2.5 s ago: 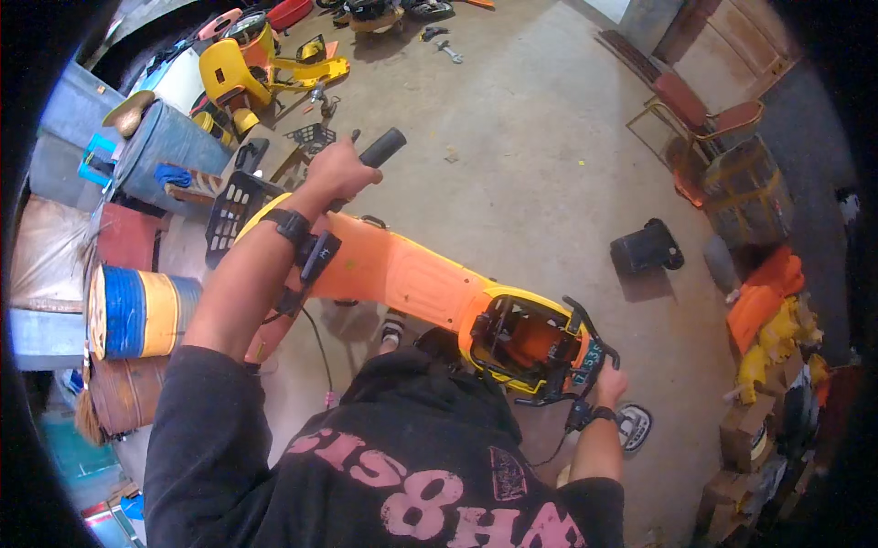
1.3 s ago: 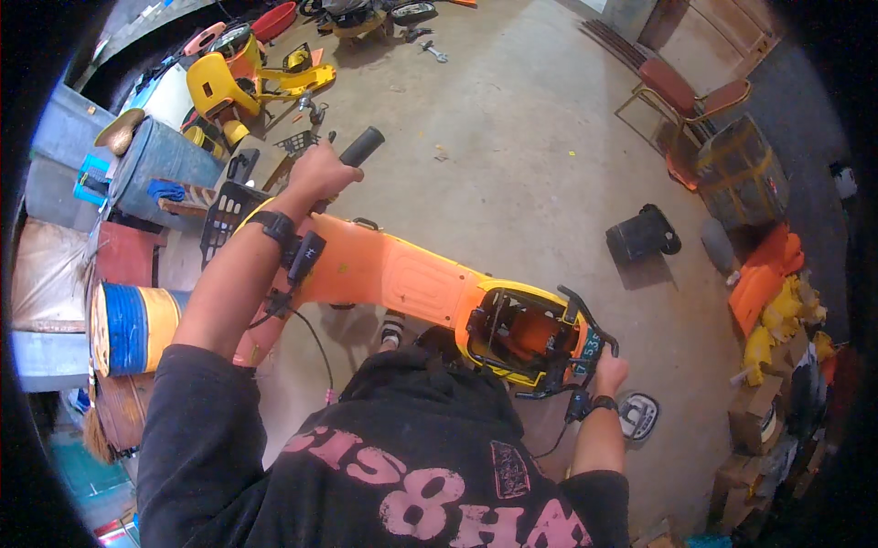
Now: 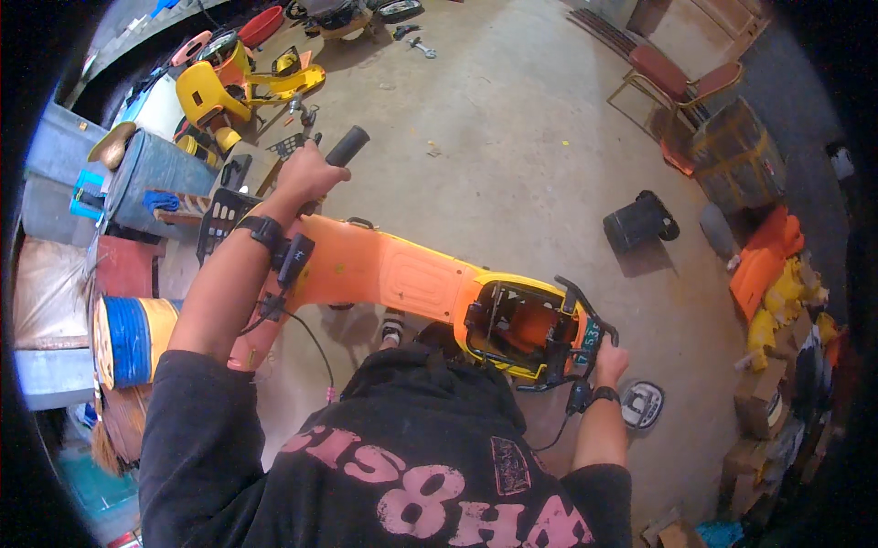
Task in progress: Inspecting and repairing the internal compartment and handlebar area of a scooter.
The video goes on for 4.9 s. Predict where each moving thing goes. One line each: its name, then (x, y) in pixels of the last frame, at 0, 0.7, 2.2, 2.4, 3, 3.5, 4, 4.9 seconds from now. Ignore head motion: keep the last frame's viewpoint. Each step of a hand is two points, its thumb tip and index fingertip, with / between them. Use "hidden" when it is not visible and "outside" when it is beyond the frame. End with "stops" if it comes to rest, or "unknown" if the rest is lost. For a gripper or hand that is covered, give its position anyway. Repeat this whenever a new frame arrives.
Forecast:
orange and yellow scooter: (412, 281) (418, 279) (449, 285) (447, 286) (440, 286) stops
left hand: (344, 174)/(314, 157) (352, 175)/(347, 152) (368, 194)/(366, 185) (375, 203)/(373, 192) (385, 205)/(387, 188) (389, 216)/(384, 192) (385, 210)/(385, 192) (394, 185)/(398, 171)
right hand: (606, 334)/(610, 350) (605, 335)/(608, 349) (604, 333)/(607, 348) (604, 331)/(605, 346) (604, 325)/(608, 340) (604, 326)/(607, 341) (603, 327)/(607, 342) (611, 311)/(612, 332)

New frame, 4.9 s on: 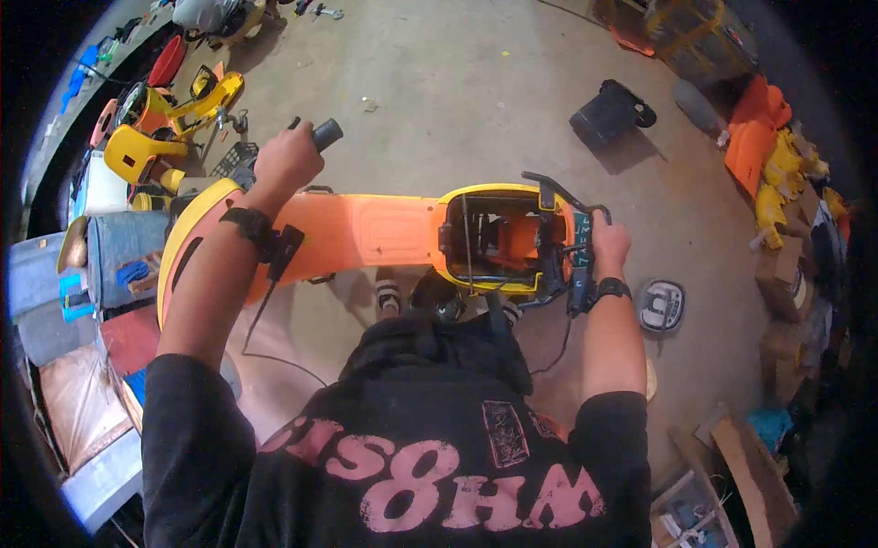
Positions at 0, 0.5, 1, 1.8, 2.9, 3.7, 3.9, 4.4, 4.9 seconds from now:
orange and yellow scooter: (391, 233) (387, 238) (386, 241) (363, 231) stops
left hand: (306, 155)/(307, 140) (301, 165)/(301, 152) (302, 179)/(298, 164) (308, 166)/(309, 153) (309, 177)/(307, 165) stops

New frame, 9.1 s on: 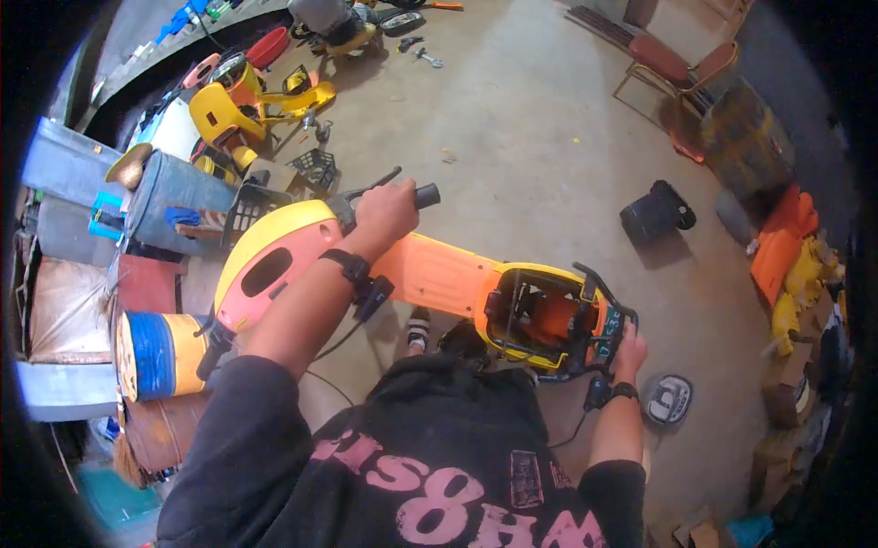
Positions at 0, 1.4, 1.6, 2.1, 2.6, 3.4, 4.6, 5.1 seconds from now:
left hand: (404, 206)/(404, 199) (422, 222)/(417, 192) (422, 221)/(419, 192) (423, 221)/(415, 202) (421, 212)/(410, 197) stops

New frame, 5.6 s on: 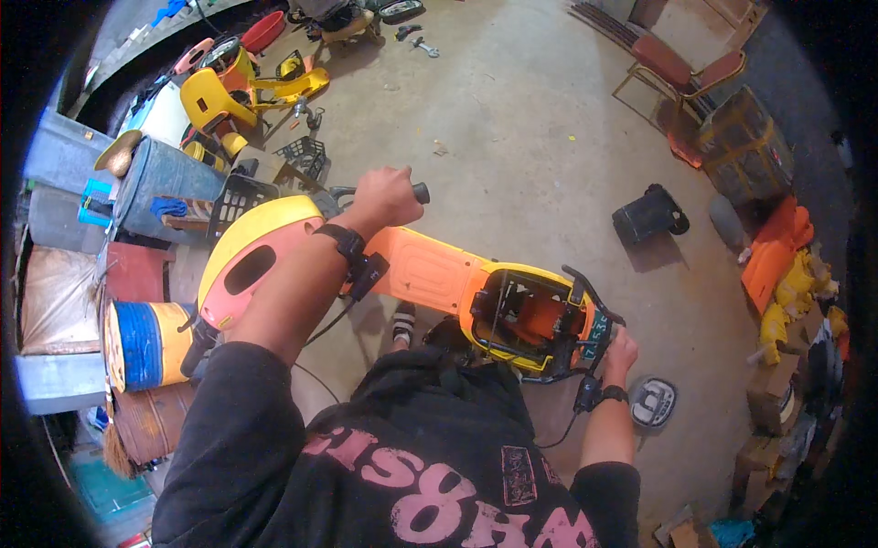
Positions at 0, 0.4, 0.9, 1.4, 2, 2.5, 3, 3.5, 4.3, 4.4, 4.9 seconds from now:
left hand: (408, 204)/(401, 179) (408, 200)/(394, 170) (409, 200)/(393, 183) (407, 199)/(393, 184) (404, 201)/(390, 177) (405, 197)/(385, 166) (407, 198)/(385, 165) (407, 198)/(386, 162) (404, 200)/(391, 184) stops

